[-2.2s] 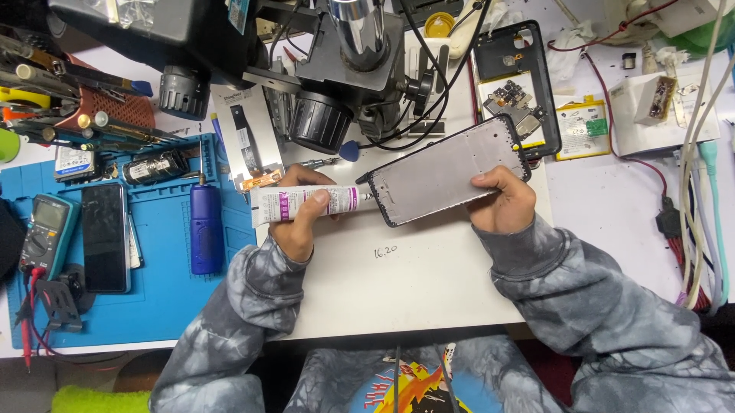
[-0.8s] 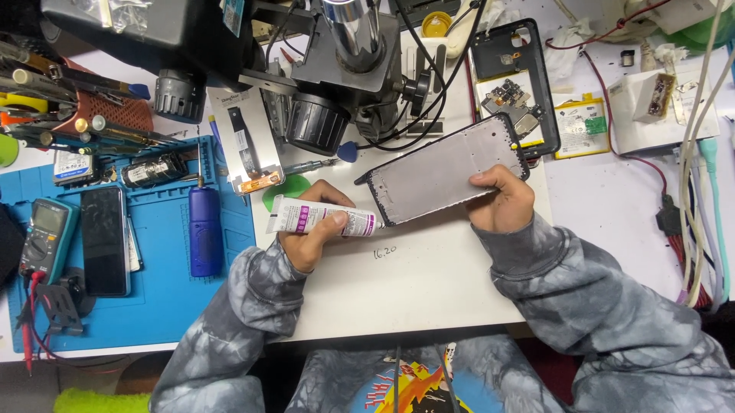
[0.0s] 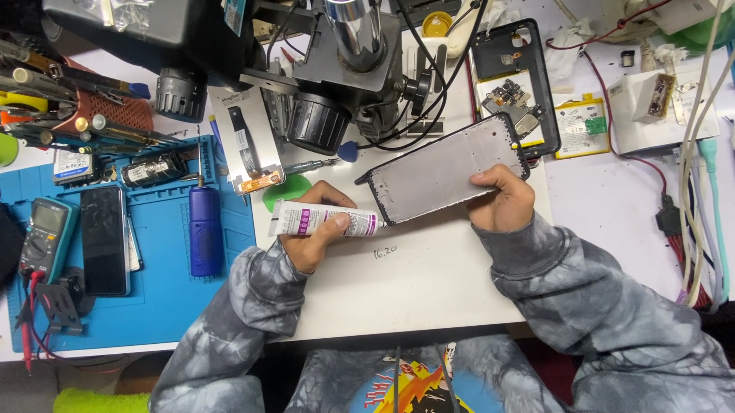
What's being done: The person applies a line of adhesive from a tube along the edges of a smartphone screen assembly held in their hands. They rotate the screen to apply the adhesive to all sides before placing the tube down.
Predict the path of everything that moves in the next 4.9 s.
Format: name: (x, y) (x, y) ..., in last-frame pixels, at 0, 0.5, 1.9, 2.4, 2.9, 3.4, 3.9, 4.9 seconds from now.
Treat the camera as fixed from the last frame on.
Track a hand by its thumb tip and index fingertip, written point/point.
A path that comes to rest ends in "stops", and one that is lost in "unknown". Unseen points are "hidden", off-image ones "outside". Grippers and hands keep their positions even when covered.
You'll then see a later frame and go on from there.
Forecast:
left hand: (348, 214)/(354, 207) (343, 211)/(348, 206) (334, 207)/(339, 201) (337, 207)/(342, 201) stops

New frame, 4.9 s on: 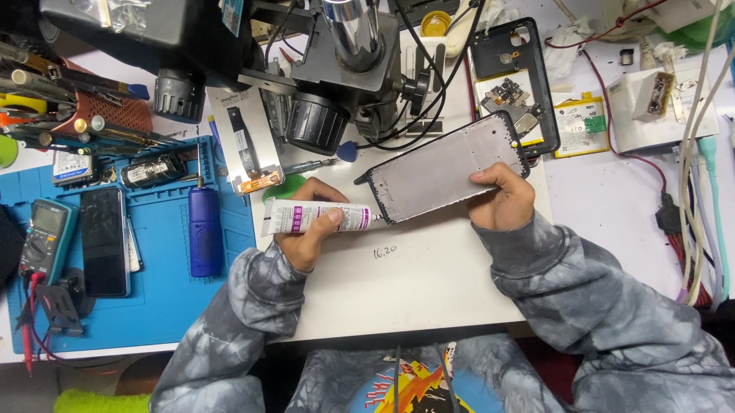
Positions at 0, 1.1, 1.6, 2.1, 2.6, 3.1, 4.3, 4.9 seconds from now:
white and purple adhesive tube: (319, 217) (331, 224) (304, 210) (301, 215) (292, 209) (281, 210) stops
black-edged smartphone screen assembly: (448, 168) (448, 168) (446, 165) (430, 162) (412, 177) (395, 215) stops
left hand: (339, 210)/(344, 203) (351, 218)/(355, 210) (308, 203)/(331, 201) (305, 212)/(333, 208) (298, 207)/(322, 200) (286, 209)/(311, 201) stops
right hand: (482, 188)/(478, 169) (481, 187)/(478, 170) (480, 184)/(475, 169) (461, 180)/(457, 142) (490, 149)/(443, 147) (448, 167)/(409, 207) (434, 176)/(400, 196) (427, 196)/(404, 192)

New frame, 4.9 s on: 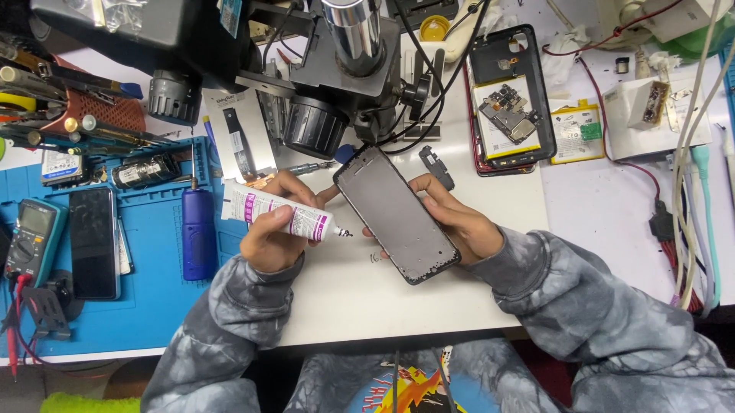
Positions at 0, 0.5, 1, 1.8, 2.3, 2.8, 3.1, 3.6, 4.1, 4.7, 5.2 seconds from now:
white and purple adhesive tube: (280, 213) (283, 218) (284, 217) (296, 202) (295, 195) (296, 196) (293, 195) (292, 196) (292, 197) (297, 200) (300, 204)
black-edged smartphone screen assembly: (397, 215) (398, 222) (404, 221) (421, 228) stops
left hand: (286, 215)/(311, 203) (291, 219)/(314, 210) (289, 216)/(314, 211) (289, 198)/(320, 179) (293, 191)/(311, 176) (294, 193)/(310, 179) (293, 192)/(311, 178) (293, 192)/(310, 178) (293, 193)/(308, 178) (297, 196)/(312, 181) (300, 200)/(315, 187)
right hand: (426, 200)/(403, 196) (428, 211)/(401, 195) (436, 218)/(392, 178) (465, 243)/(403, 171) (466, 235)/(399, 181) stops

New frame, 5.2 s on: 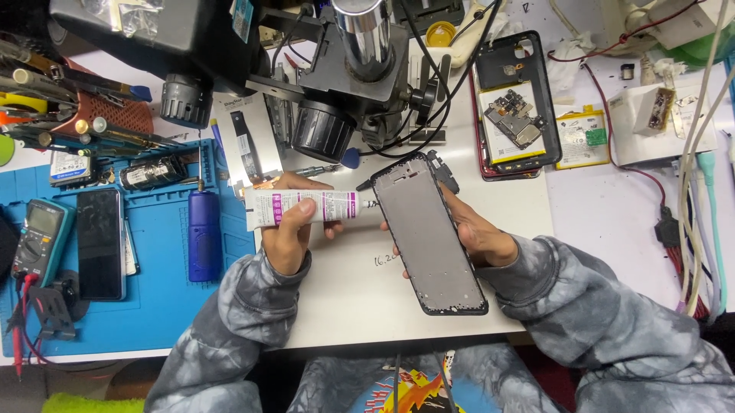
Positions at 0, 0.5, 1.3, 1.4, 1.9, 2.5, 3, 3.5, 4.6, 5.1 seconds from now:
white and purple adhesive tube: (305, 206) (307, 210) (305, 210) (304, 210) (303, 208) (303, 207) (314, 219) (316, 219) (308, 215) (314, 218)
left hand: (306, 203)/(321, 190) (309, 206)/(325, 193) (307, 206)/(321, 191) (306, 206)/(320, 190) (304, 204)/(317, 186) (305, 204)/(318, 186) (317, 215)/(332, 201) (320, 216)/(336, 201) (313, 211)/(329, 195) (318, 215)/(334, 200)

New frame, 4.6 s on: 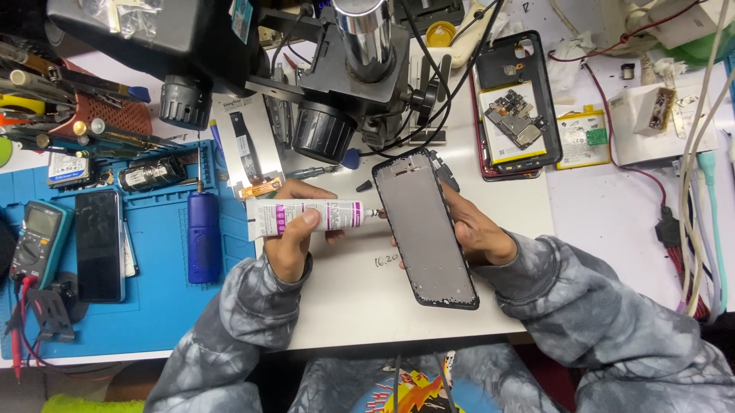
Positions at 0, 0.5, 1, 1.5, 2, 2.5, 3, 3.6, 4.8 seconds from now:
white and purple adhesive tube: (308, 216) (314, 219) (309, 212) (310, 214) (315, 221) (320, 225) (324, 228) (325, 230) (334, 241)
left hand: (313, 212)/(329, 195) (319, 216)/(334, 200) (312, 207)/(328, 191) (314, 208)/(329, 193) (321, 218)/(336, 204) (326, 222)/(341, 209) (330, 225)/(344, 213) (333, 227)/(347, 215) (344, 242)/(356, 231)
right hand: (461, 235)/(404, 178) (466, 234)/(404, 180) (467, 236)/(404, 178) (466, 234)/(403, 178) (461, 228)/(405, 178) (461, 225)/(405, 178) (461, 228)/(401, 180) (458, 225)/(403, 179) (457, 218)/(404, 175)

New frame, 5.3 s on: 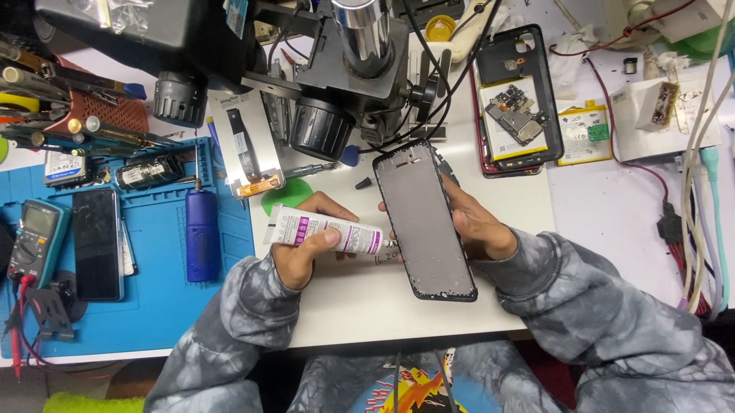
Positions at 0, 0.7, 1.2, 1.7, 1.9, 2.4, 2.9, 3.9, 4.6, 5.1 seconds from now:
white and purple adhesive tube: (328, 233) (337, 243) (340, 246) (343, 252) (343, 252) (344, 252) (345, 252) (342, 248) stops
black-edged smartphone screen assembly: (424, 221) (425, 219) (428, 212) (430, 204) (432, 202) stops
left hand: (338, 233)/(350, 220) (346, 245)/(358, 232) (350, 250)/(364, 238) (355, 257)/(370, 245) (354, 257)/(369, 245) (356, 258)/(371, 245) (356, 258)/(371, 245) (353, 253)/(367, 241) (351, 252)/(365, 239) (351, 249)/(364, 236)
right hand: (455, 216)/(403, 170) (454, 214)/(404, 167) (460, 208)/(409, 161) (465, 198)/(418, 154) (465, 197)/(419, 153) (462, 193)/(424, 147) stops

